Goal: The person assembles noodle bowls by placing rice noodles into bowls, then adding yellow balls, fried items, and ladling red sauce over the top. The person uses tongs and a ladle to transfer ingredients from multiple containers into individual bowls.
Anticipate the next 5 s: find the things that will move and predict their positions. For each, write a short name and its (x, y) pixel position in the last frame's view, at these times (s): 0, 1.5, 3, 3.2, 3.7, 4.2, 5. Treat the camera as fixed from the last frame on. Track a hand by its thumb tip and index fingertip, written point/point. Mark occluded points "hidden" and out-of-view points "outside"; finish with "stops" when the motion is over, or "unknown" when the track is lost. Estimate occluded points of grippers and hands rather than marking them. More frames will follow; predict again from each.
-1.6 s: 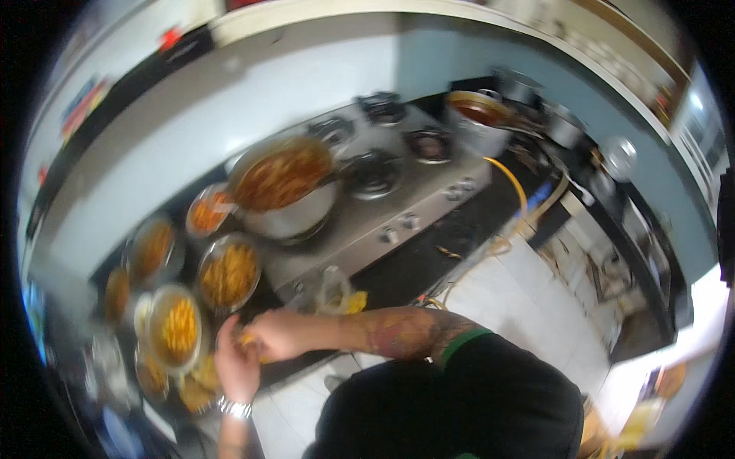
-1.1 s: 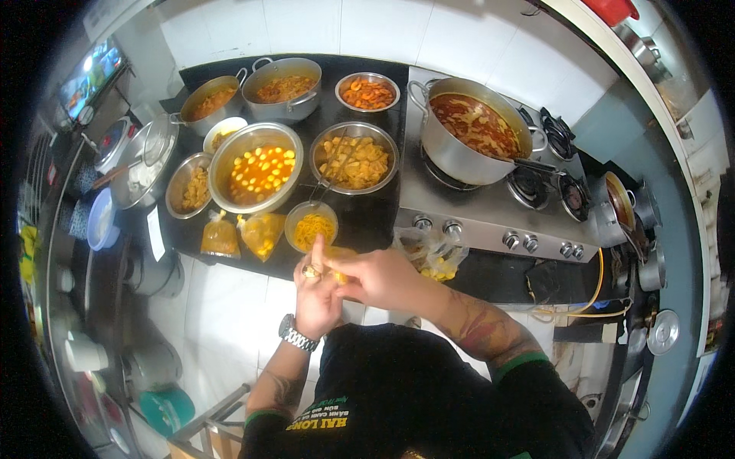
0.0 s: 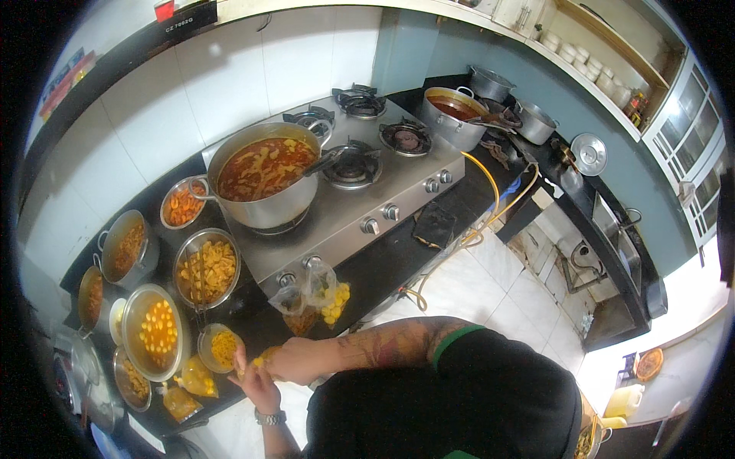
plastic bag of bright orange broth: (269, 360) (264, 342) stops
plastic bag with brown food pieces: (296, 312) (293, 309) (245, 288) (250, 288) (218, 237) (202, 178) (244, 159)
black-handled ladle: (312, 168) (312, 168) (312, 168) (307, 176) (303, 160) (320, 139) (299, 69)
left hand: (260, 365)/(264, 367) (275, 323)/(285, 310) (219, 301)/(235, 279) (216, 286)/(239, 273) (172, 244)/(195, 226) (148, 152)/(168, 138) (205, 116)/(220, 117)
right hand: (285, 377)/(282, 372) (378, 340)/(366, 329) (337, 183)/(347, 155) (318, 178)/(320, 169) (332, 175)/(323, 168) (344, 121)/(346, 117) (337, 45)/(337, 41)

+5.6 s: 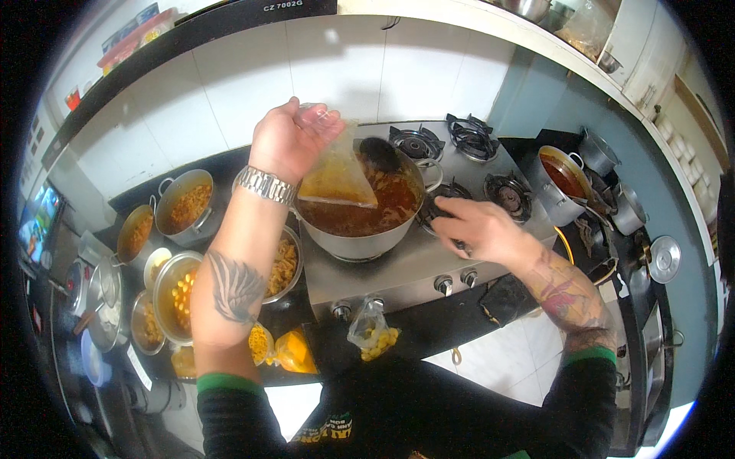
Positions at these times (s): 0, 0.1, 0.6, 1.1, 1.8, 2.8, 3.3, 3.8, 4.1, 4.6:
plastic bag with brown food pieces: (336, 172) (330, 172) (310, 179) (322, 180) (336, 175) (282, 356) (228, 409) (231, 415) (219, 425) (221, 406)
black-handled ladle: (421, 195) (411, 207) (412, 201) (450, 153) (431, 148) (420, 213) stops
left hand: (293, 101)/(310, 104) (292, 97)/(308, 101) (269, 101)/(288, 105) (292, 116)/(305, 112) (294, 103)/(313, 105) (247, 372)/(250, 359) (216, 424)/(214, 429) (246, 419)/(241, 416) (220, 414)/(222, 414) (225, 404)/(226, 400)
right hand: (449, 238)/(442, 229) (439, 242)/(432, 234) (419, 210)/(421, 201) (498, 138)/(499, 137) (476, 247)/(470, 226) (334, 370)/(326, 373) (247, 403)/(252, 400) (227, 397)/(225, 398) (272, 339)/(276, 339) (243, 347)/(248, 345)

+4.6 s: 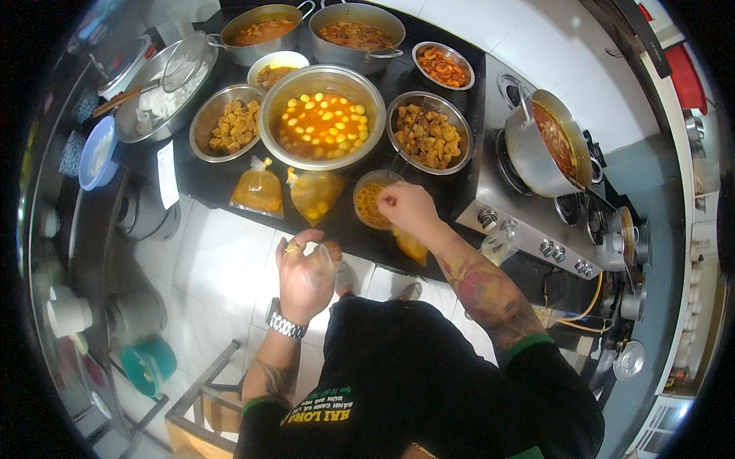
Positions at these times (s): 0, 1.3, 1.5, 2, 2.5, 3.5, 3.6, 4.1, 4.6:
plastic bag with brown food pieces: (320, 264) (494, 274) (479, 279) (443, 303) (605, 311) (454, 286) (464, 292) (485, 293) (474, 292)
yellow rubber band: (382, 202) (491, 288) (501, 278) (486, 275) (561, 275) (465, 254) (467, 261) (485, 300) (474, 303)
left hand: (330, 263)/(334, 257) (464, 258)/(459, 256) (450, 244)/(451, 238) (417, 270)/(412, 261) (548, 269)/(525, 268) (451, 236)/(439, 207) (457, 248)/(451, 218) (455, 287)/(462, 268) (451, 286)/(461, 280)
right hand: (381, 202)/(383, 202) (467, 272)/(464, 282) (494, 305)/(499, 300) (513, 238)/(508, 252) (453, 312)/(460, 296) (458, 257)/(445, 240) (460, 254)/(448, 237) (467, 295)/(461, 276) (467, 313)/(462, 309)

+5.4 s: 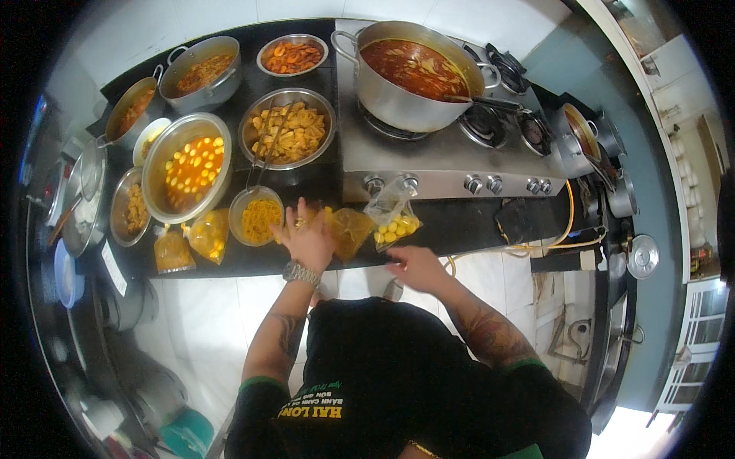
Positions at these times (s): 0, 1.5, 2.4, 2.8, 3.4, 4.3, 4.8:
plastic bag with yellow balls: (394, 219) (421, 223) (394, 219) (379, 196) (363, 94) (397, 56) (438, 55)
black-handled ladle: (478, 101) (478, 101) (477, 92) (482, 91) (501, 75) (556, 15) (522, 53)
left hand: (328, 230)/(324, 214) (402, 200)/(419, 210) (376, 176)/(396, 177) (364, 150)/(387, 155) (339, 16)/(368, 16) outside/(409, 1) outside
right hand: (388, 263)/(391, 244) (446, 180)/(426, 183) (479, 104)/(481, 96) (504, 132)/(499, 122) (526, 82)/(527, 79) (577, 40)/(579, 33) (551, 100)/(551, 76)

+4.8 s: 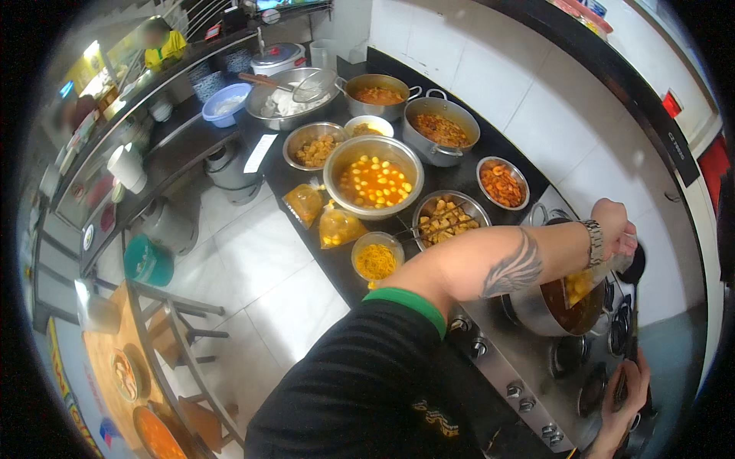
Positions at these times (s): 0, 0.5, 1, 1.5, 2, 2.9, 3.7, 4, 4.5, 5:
plastic bag with yellow balls: (585, 279) (575, 248) (573, 242) (566, 258) (584, 255) (432, 315) (241, 290) (224, 269) (255, 259) (243, 219)
black-handled ladle: (633, 321) (592, 328) (611, 335) (662, 312) (640, 322) (583, 340) stops
left hand: (621, 210)/(625, 222) (612, 182)/(614, 207) (610, 178)/(611, 193) (608, 205)/(601, 207) (617, 190)/(610, 196) (392, 275)/(417, 265) (219, 288)/(216, 294) (228, 305)/(214, 251) (264, 258)/(260, 255) (246, 231)/(251, 225)
right hand: (620, 373)/(636, 354) (583, 358)/(589, 352) (629, 350)/(631, 350) (682, 337)/(682, 334) (604, 385)/(614, 375) (561, 362)/(557, 355) (273, 290)/(272, 292) (227, 273)/(216, 272) (367, 268)/(369, 265) (387, 270)/(395, 273)

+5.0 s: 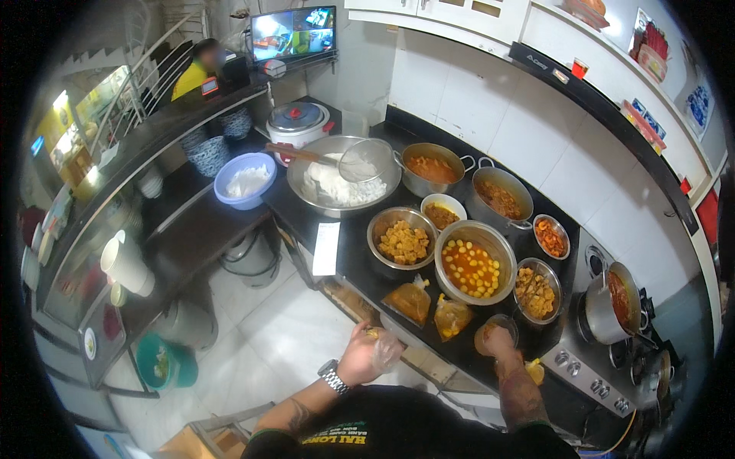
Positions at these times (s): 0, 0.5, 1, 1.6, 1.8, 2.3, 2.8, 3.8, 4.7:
plastic bag with yellow balls: (385, 347) (393, 331) (426, 330) (349, 323) (370, 335) (349, 320) (390, 305) (419, 339) (416, 334)
yellow rubber band: hidden (451, 330) (424, 334) (390, 337) (378, 338) (387, 334) (408, 304) (425, 294) (416, 325)
left hand: (396, 359)/(401, 351) (403, 339)/(405, 329) (428, 338)/(430, 335) (377, 311)/(382, 314) (373, 322)/(378, 325) (377, 326)/(379, 316) (370, 304)/(358, 301) (425, 304)/(426, 290) (410, 334)/(417, 311)
right hand: (487, 338)/(491, 338) (456, 328)/(457, 323) (435, 300)/(436, 293) (376, 339)/(373, 345) (378, 331)/(380, 336) (392, 344)/(397, 347) (459, 303)/(452, 314) (432, 311)/(438, 300) (420, 333)/(421, 326)

